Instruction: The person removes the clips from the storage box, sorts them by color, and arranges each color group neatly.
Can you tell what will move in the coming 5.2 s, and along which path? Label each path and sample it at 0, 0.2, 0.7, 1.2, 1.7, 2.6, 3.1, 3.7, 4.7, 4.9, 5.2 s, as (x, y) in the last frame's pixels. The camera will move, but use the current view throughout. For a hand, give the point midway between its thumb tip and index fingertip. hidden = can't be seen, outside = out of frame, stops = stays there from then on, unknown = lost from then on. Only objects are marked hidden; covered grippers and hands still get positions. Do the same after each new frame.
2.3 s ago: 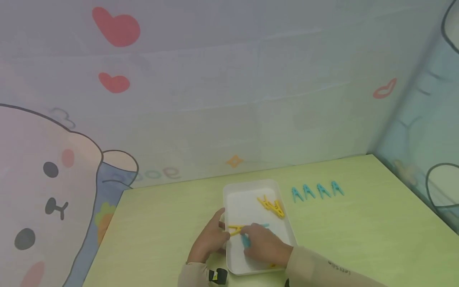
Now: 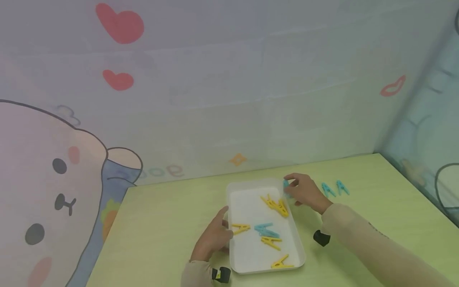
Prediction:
right hand: (279, 181) (282, 181) (281, 184) (281, 184) (281, 185) (279, 183) (265, 199) (260, 218) stops

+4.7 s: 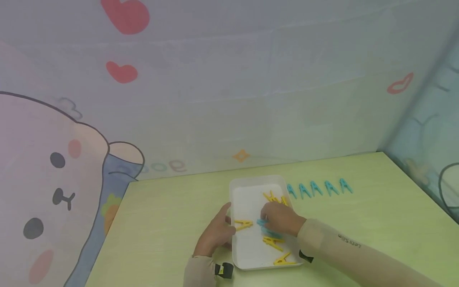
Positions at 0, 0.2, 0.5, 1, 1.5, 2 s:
blue clothespin: (263, 223) (263, 223) (263, 221) (262, 221) (264, 216) (274, 202)
right hand: (261, 217) (261, 217) (261, 216) (263, 218) (263, 211) (270, 197)

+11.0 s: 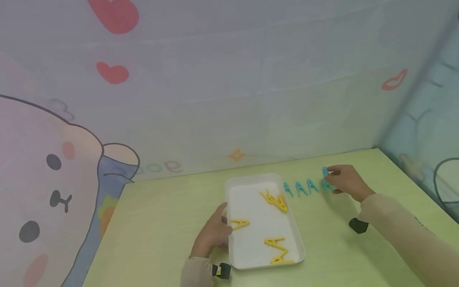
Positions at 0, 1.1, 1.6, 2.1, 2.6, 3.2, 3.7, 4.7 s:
blue clothespin: (326, 175) (362, 177) stops
yellow clothespin: (274, 242) (274, 242) (274, 242) (274, 242) (274, 242) (274, 242) (270, 241) (268, 223)
right hand: (319, 172) (356, 175) (357, 175) (346, 166) (312, 165) (270, 205) (267, 233) (262, 218)

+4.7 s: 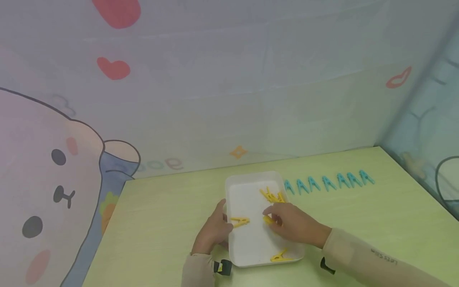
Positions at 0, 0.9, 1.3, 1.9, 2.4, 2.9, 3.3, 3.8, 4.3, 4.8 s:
yellow clothespin: (269, 221) (291, 190) (294, 194) (293, 201) (295, 205) stops
right hand: (263, 215) (284, 186) (288, 191) (286, 198) (290, 192) (278, 185) (266, 203) (268, 234) (271, 247) (272, 248)

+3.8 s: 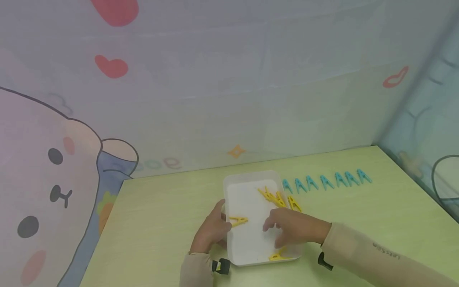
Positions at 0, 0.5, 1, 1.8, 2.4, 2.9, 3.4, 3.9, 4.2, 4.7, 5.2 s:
yellow clothespin: (278, 256) (278, 256) (273, 255) (273, 226) (291, 197) (306, 197) (306, 201) stops
right hand: (267, 233) (269, 246) (270, 246) (267, 218) (284, 192) (298, 191) (301, 194) (300, 195) (298, 189) (275, 194) (251, 209)

